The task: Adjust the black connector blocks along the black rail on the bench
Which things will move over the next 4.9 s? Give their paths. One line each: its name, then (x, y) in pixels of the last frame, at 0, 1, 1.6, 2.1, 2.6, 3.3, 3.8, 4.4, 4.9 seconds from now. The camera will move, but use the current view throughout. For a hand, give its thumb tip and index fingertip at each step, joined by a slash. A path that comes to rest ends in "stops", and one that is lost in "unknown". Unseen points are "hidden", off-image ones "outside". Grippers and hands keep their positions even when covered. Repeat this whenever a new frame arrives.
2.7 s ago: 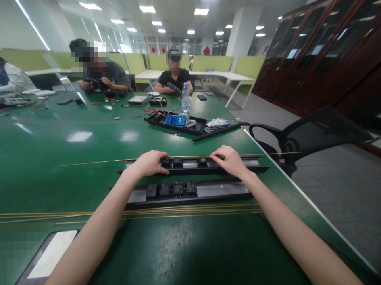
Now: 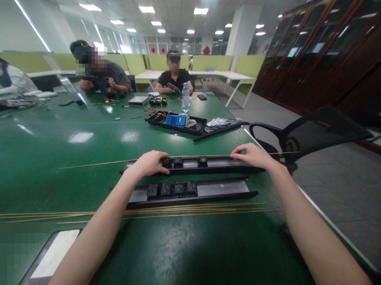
long thin brass rod: (189, 157) (192, 156) (195, 156) stops
right hand: (230, 155)/(231, 158) (243, 155)/(242, 156) (248, 155)/(249, 156) (251, 155)/(253, 156) (254, 154)/(255, 155) (263, 154)/(263, 152) (261, 153)/(262, 152) (252, 155)/(253, 155) (249, 157)/(250, 157)

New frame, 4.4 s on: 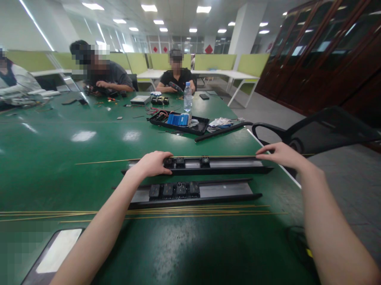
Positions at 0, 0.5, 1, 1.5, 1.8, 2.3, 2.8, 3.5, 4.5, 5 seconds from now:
right hand: (257, 156)/(257, 156) (253, 158)/(254, 158) (228, 155)/(223, 151) (207, 155)/(212, 161) (208, 156)/(209, 161) (209, 155)/(208, 159) (213, 156)/(213, 158) (227, 155)/(228, 158) (253, 156)/(256, 158) (266, 153)/(267, 156)

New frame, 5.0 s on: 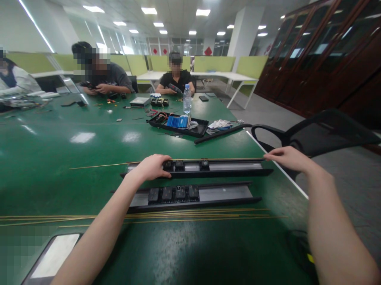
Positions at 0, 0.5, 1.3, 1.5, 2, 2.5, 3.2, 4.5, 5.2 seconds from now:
right hand: (265, 156)/(266, 159) (237, 149)/(235, 149) (212, 158)/(215, 162) (212, 158)/(215, 163) (212, 158)/(215, 162) (214, 158)/(216, 163) (231, 159)/(229, 162) (232, 153)/(227, 152) (210, 158)/(211, 162)

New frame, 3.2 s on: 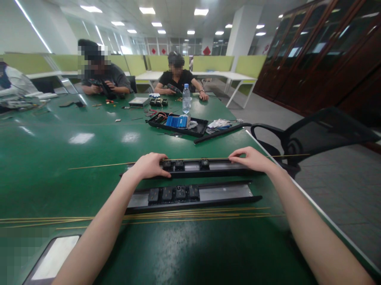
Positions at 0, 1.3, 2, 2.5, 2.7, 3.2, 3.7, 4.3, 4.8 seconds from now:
right hand: (231, 158)/(229, 161) (232, 152)/(227, 151) (210, 158)/(211, 161) (211, 158)/(212, 161) (214, 158)/(214, 161) (230, 159)/(229, 161) (243, 158)/(244, 161) (257, 156)/(259, 159) (232, 151)/(229, 150)

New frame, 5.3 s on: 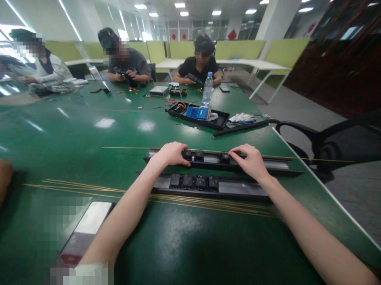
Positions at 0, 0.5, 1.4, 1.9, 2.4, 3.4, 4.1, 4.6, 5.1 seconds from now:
right hand: (231, 153)/(231, 154) (229, 152)/(232, 156) (230, 150)/(230, 156) (228, 150)/(230, 156) (231, 152)/(231, 156) (265, 157)/(261, 159) (275, 155)/(272, 154) (231, 152)/(229, 154) (230, 152)/(231, 156)

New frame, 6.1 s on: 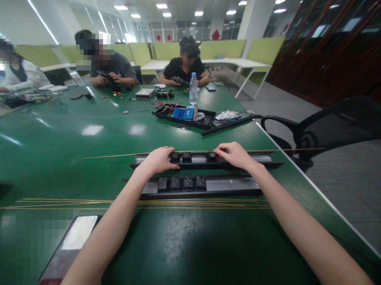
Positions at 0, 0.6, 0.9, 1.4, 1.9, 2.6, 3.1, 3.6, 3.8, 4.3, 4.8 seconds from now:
right hand: (214, 150)/(217, 156) (220, 151)/(219, 154) (226, 151)/(226, 155) (239, 152)/(239, 156) (251, 152)/(251, 155) (266, 152)/(264, 153) (278, 152)/(276, 152) (290, 148)/(285, 149) (276, 141)/(273, 141) (224, 148)/(223, 152) (215, 151)/(216, 154)

